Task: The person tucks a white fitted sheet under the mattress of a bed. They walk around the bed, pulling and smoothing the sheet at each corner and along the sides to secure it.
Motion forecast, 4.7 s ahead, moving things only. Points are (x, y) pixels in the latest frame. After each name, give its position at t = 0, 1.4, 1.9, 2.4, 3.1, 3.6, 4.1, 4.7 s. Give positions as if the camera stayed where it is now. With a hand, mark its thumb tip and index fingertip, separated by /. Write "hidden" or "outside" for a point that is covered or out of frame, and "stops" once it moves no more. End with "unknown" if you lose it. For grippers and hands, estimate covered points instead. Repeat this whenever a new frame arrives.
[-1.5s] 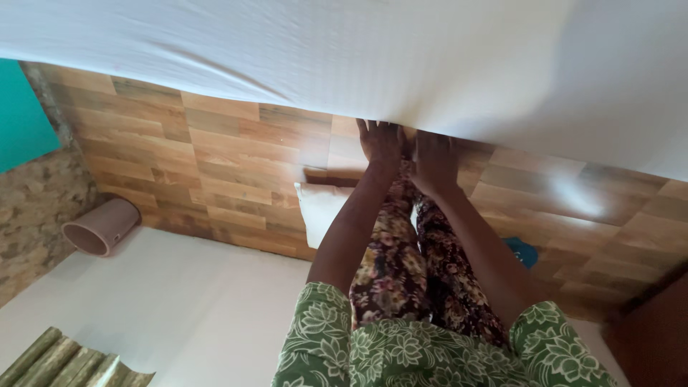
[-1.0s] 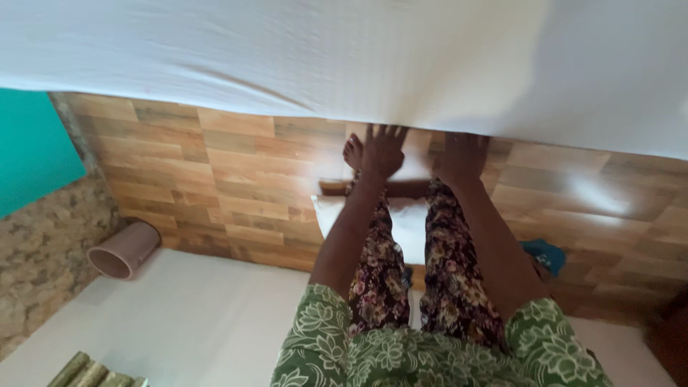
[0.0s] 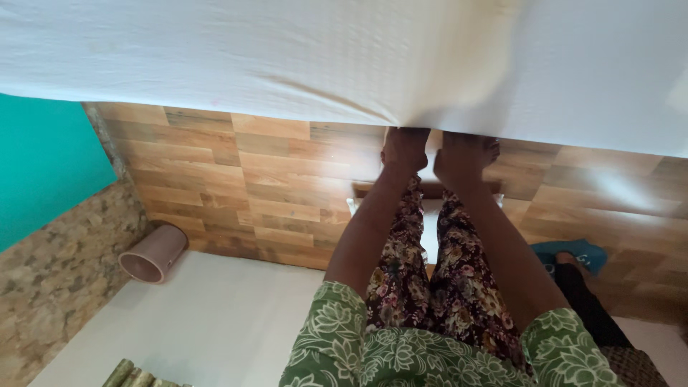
white bed sheet: (371, 65) (380, 57) (380, 39) (313, 29) (219, 19) (215, 24) (226, 30) (229, 28)
left hand: (416, 149)/(423, 128) (359, 145)/(354, 121) (360, 143)/(354, 119) (240, 111)/(246, 107) (257, 131)/(259, 127) (207, 108)/(206, 105) (225, 126)/(224, 137) (212, 100)/(216, 101)
right hand: (441, 153)/(451, 124) (398, 151)/(394, 122) (375, 152)/(368, 113) (355, 125)/(357, 120) (355, 110)/(353, 115) (336, 127)/(355, 137) (359, 125)/(354, 117) (345, 122)/(357, 123)

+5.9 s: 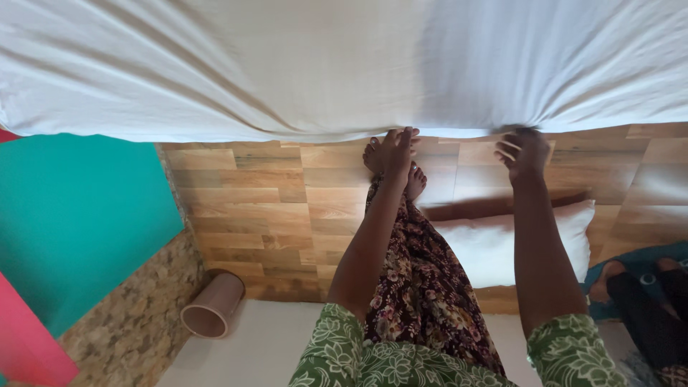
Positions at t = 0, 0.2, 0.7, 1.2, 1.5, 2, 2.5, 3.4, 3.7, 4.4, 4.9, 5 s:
white bed sheet: (344, 69) (345, 70) (353, 68) (362, 73) (361, 66) (358, 67) (331, 83) (315, 69) (299, 68) (279, 66) (271, 68) (271, 68)
left hand: (410, 130)/(411, 132) (406, 132)/(407, 136) (417, 146)/(403, 141) (422, 157)/(417, 129) (427, 161)/(418, 126) (419, 161)/(415, 130) (393, 158)/(383, 131) (390, 156)/(379, 125) (331, 157)/(333, 129) (337, 145)/(341, 128) (305, 152)/(300, 128) (306, 150)/(297, 127)
right hand: (529, 131)/(524, 128) (592, 124)/(575, 119) (564, 130)/(548, 136) (460, 151)/(469, 126) (469, 149)/(474, 128) (425, 161)/(438, 127) (423, 154)/(444, 120) (400, 160)/(407, 122) (400, 154)/(412, 120) (354, 150)/(355, 121) stops

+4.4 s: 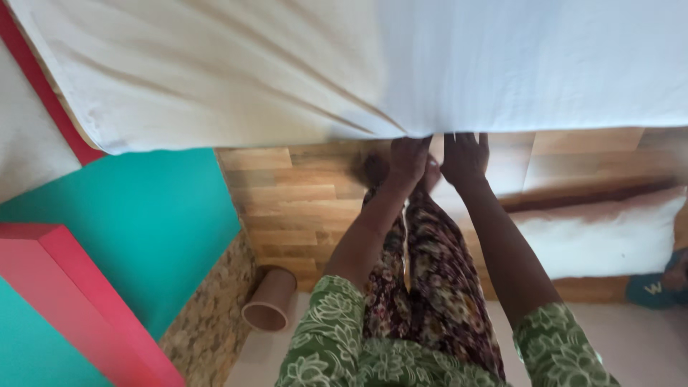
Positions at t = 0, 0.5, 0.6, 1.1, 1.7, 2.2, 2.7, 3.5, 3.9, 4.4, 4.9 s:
white bed sheet: (365, 69) (360, 72) (361, 72) (358, 77) (344, 68) (348, 64) (368, 60) (404, 57) (416, 60) (441, 51) (434, 58)
left hand: (425, 150)/(431, 131) (395, 159)/(390, 135) (398, 158)/(390, 134) (404, 154)/(393, 128) (413, 157)/(408, 130) (421, 169)/(417, 134) (456, 161)/(452, 128) (520, 156)/(523, 125) (517, 157)/(521, 121) (558, 157)/(578, 127) (563, 159)/(574, 122)
right hand: (449, 156)/(450, 124) (449, 162)/(451, 125) (450, 160)/(452, 124) (406, 162)/(416, 139) (415, 163)/(415, 132) (458, 156)/(467, 124) (464, 166)/(474, 139) (532, 147)/(531, 125) (579, 159)/(584, 134) (575, 157)/(587, 123) (581, 150)/(589, 121)

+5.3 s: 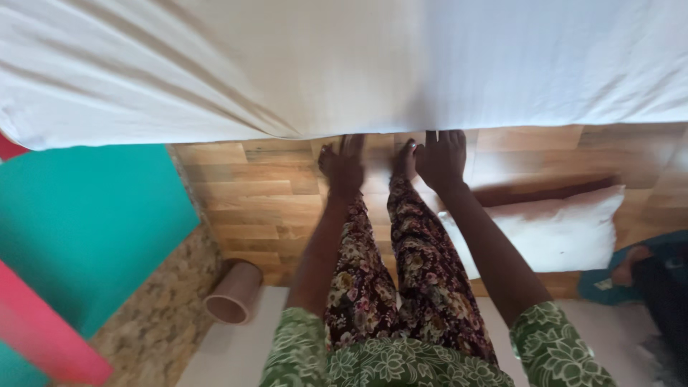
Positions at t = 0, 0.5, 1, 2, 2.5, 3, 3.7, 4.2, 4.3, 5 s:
white bed sheet: (333, 67) (323, 71) (287, 52) (166, 64) (179, 53) (179, 49) (214, 59) (238, 51) (240, 53) (161, 53)
left hand: (359, 166)/(363, 132) (332, 152)/(332, 129) (302, 153)/(304, 134) (34, 115)/(39, 116) (30, 125)/(19, 122) (23, 61)/outside (46, 43)/(32, 32) (94, 74)/(99, 78) (89, 81)/(96, 85) (56, 88)/(5, 69)
right hand: (424, 148)/(431, 121) (354, 157)/(342, 131) (352, 159)/(355, 126) (168, 153)/(167, 151) (176, 154)/(175, 150) (138, 106)/(138, 94) (200, 144)/(202, 142) (209, 170)/(211, 167) (209, 173)/(211, 168) (226, 143)/(231, 142)

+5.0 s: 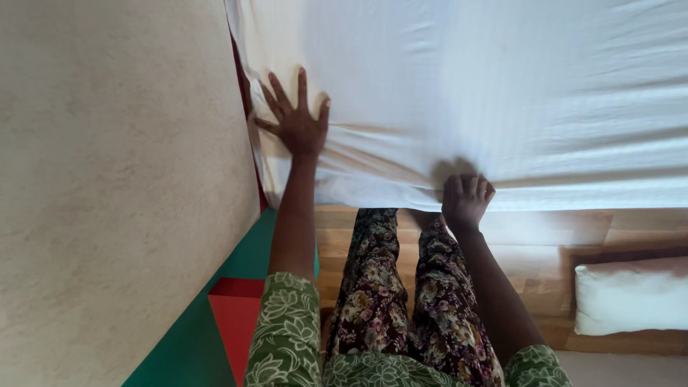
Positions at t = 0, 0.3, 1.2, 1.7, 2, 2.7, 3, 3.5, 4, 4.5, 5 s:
white bed sheet: (468, 104) (471, 103) (397, 96) (395, 96) (420, 94) (480, 91) (470, 112) (463, 122) (461, 147) (466, 147) (470, 143)
left hand: (331, 97)/(301, 69) (331, 96)/(299, 71) (441, 137)/(427, 87) (479, 181)/(485, 129) (428, 135)/(405, 93) (289, 110)/(251, 117) (292, 97)/(249, 118) (275, 136)/(274, 125) (336, 169)/(332, 163) (339, 184)/(330, 160) (331, 176)/(332, 156)
right hand: (449, 180)/(454, 180) (464, 169)/(470, 163) (529, 87)/(582, 59) (582, 115)/(652, 121) (563, 97)/(644, 71) (447, 147)/(485, 113) (391, 176)/(402, 138) (386, 207)/(391, 179) (404, 224)/(414, 199) (382, 209)/(390, 177) (358, 208)/(365, 175)

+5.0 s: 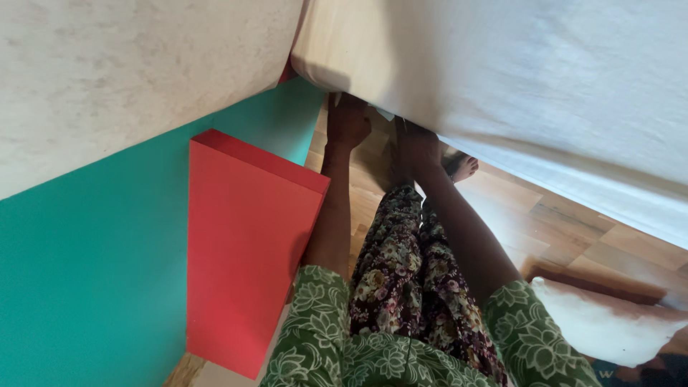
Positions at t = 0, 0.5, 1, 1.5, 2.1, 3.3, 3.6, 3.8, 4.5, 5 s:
white bed sheet: (516, 88) (515, 83) (526, 82) (530, 81) (526, 85) (524, 102) (537, 100) (544, 109) (540, 92) (540, 115)
left hand: (366, 117)/(368, 96) (359, 113)/(342, 88) (321, 72)/(330, 62) (328, 103)/(313, 76) (316, 84)/(304, 52) (399, 117)/(405, 89) (372, 103)/(368, 80) (372, 84)/(364, 56) (364, 92)/(360, 61) (359, 75)/(343, 48)
right hand: (390, 150)/(400, 117) (395, 150)/(402, 114) (392, 146)/(395, 124) (406, 169)/(406, 153) (429, 159)/(430, 139) (419, 144)/(438, 114) (398, 120)/(394, 92) (400, 119)/(399, 83) (371, 114)/(383, 76) (390, 145)/(390, 107)

